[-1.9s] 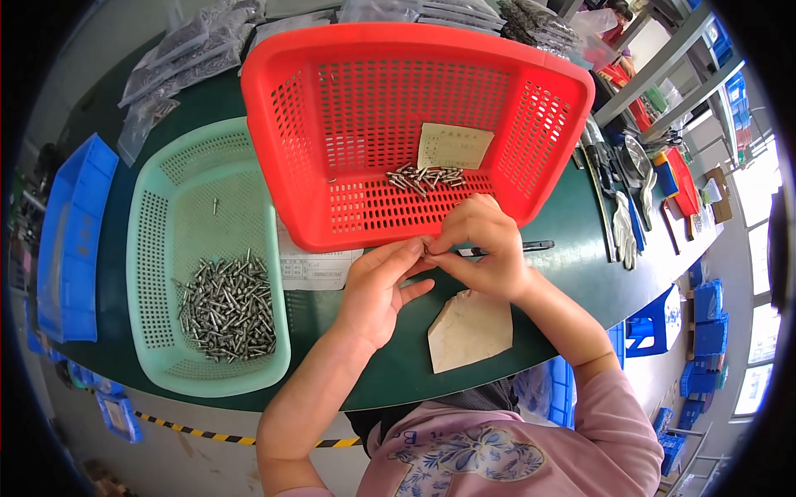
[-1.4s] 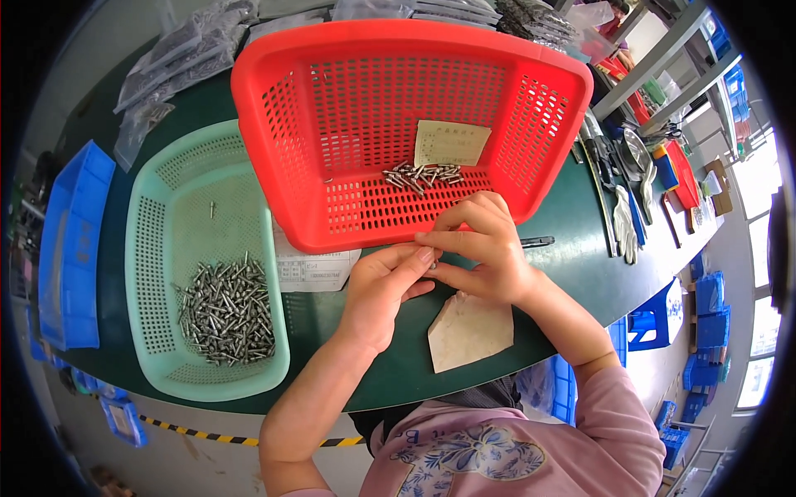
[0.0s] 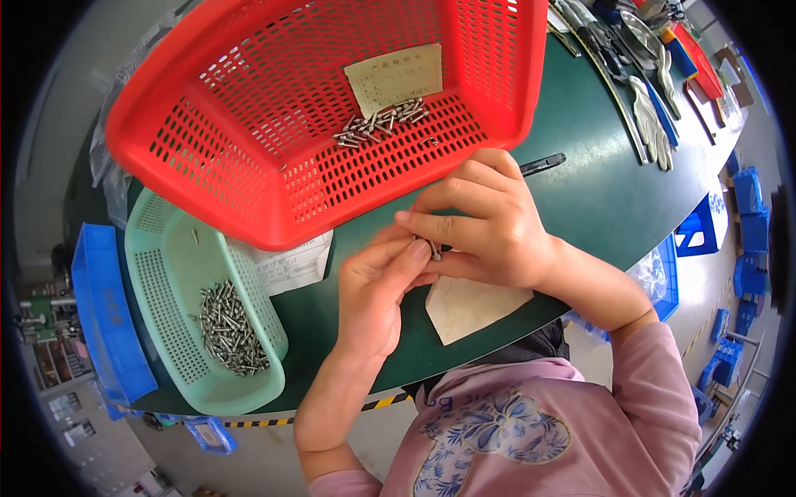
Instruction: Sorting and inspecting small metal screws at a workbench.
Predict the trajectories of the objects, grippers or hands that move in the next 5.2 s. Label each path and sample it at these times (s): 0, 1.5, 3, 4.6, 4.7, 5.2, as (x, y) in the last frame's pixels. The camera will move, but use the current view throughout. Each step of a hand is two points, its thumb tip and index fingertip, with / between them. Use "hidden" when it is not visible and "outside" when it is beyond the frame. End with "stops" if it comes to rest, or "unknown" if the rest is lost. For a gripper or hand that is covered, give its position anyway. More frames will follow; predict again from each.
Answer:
bunch of small metal screws: (433, 250) (437, 292) (435, 270) hidden hidden hidden
left hand: (410, 246)/(434, 240) (432, 282)/(442, 266) (441, 282)/(454, 266) (209, 336)/(197, 327) (227, 325)/(210, 313) (390, 198)/(414, 188)
right hand: (423, 263)/(408, 220) (430, 317)/(419, 279) (429, 275)/(410, 234) (386, 134)/(391, 124) (392, 126)/(398, 120) (426, 203)/(430, 189)

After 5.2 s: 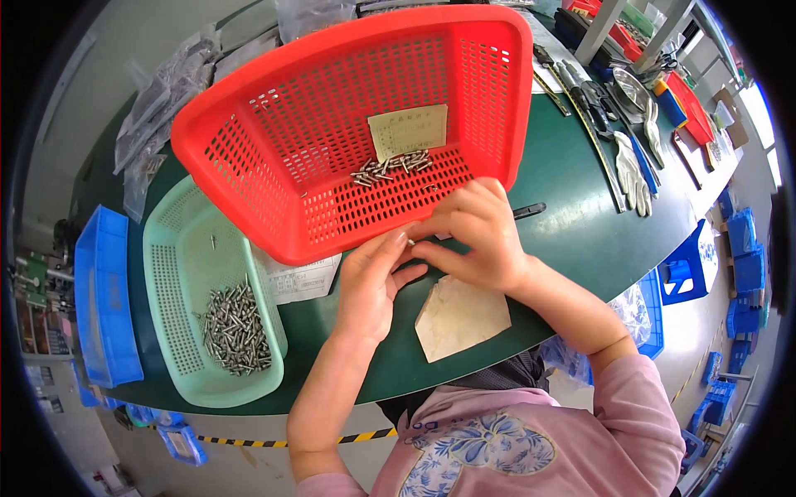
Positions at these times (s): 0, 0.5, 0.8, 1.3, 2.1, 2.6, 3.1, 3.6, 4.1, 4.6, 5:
bunch of small metal screws: (410, 242) (410, 252) (400, 244) (424, 259) (407, 245) (413, 247) (380, 241) (422, 268) (422, 269) stops
left hand: (394, 231)/(415, 225) (401, 239)/(416, 238) (390, 233)/(404, 230) (411, 249)/(426, 251) (401, 240)/(417, 235) (402, 244)/(416, 241) (364, 238)/(377, 227) (411, 264)/(422, 263) (404, 261)/(426, 263) (407, 265)/(427, 265) (402, 256)/(434, 263)
right hand: (424, 238)/(428, 226) (425, 167)/(431, 164) (428, 197)/(434, 195) (429, 256)/(424, 238) (437, 168)/(438, 159) (429, 251)/(432, 243) (449, 241)/(446, 239) (437, 271)/(414, 229) (425, 284)/(413, 250) (422, 295)/(408, 255) (419, 293)/(415, 253)

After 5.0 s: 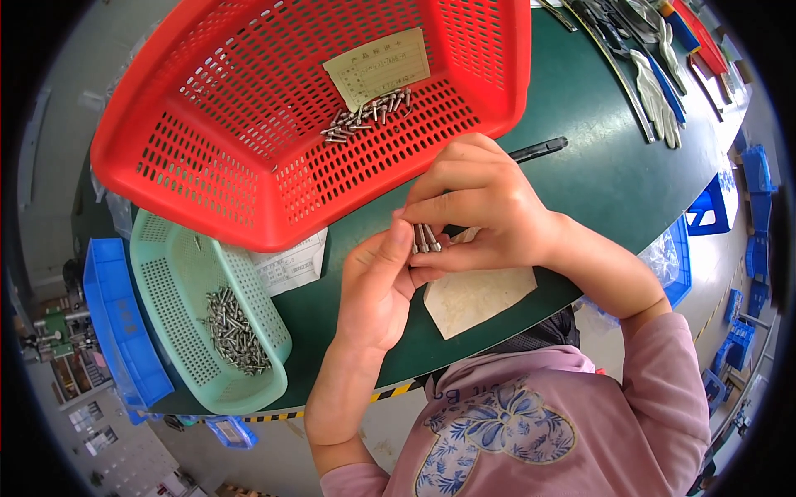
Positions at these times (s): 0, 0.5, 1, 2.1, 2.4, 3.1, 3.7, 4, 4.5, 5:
bunch of small metal screws: (425, 240) (435, 244) (441, 275) (435, 260) (438, 260) (431, 261) (451, 282) (460, 287) (463, 288) (426, 262)
left hand: (394, 223)/(435, 224) (385, 239)/(412, 224) (430, 267)/(441, 249) (411, 249)/(418, 225) (386, 248)/(386, 219) (444, 273)/(454, 256) (443, 275)/(462, 247) (442, 269)/(469, 251) (452, 264)/(467, 255) (411, 241)/(415, 230)
right hand: (423, 262)/(409, 217) (428, 269)/(417, 224) (428, 299)/(414, 261) (433, 288)/(415, 247) (428, 278)/(411, 234) (430, 260)/(403, 224) (431, 255)/(407, 183) (432, 258)/(408, 186) (437, 251)/(408, 192) (434, 278)/(444, 274)

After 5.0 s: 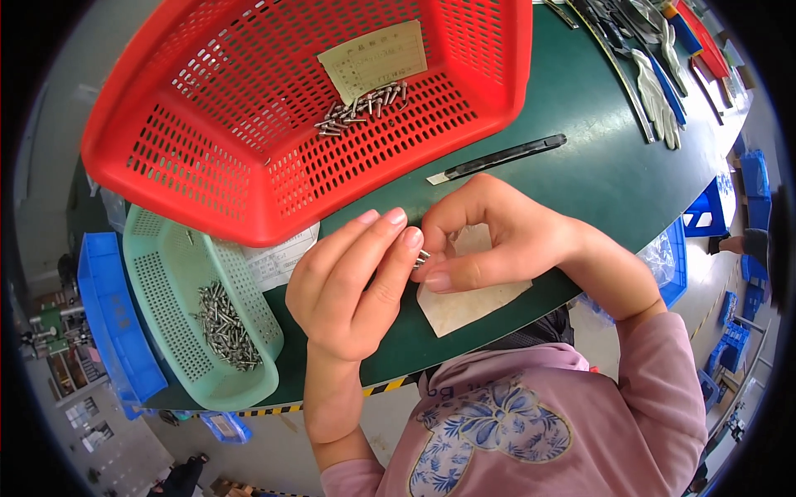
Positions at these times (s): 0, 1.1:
left hand: (406, 236)/(410, 225) (388, 254)/(411, 222)

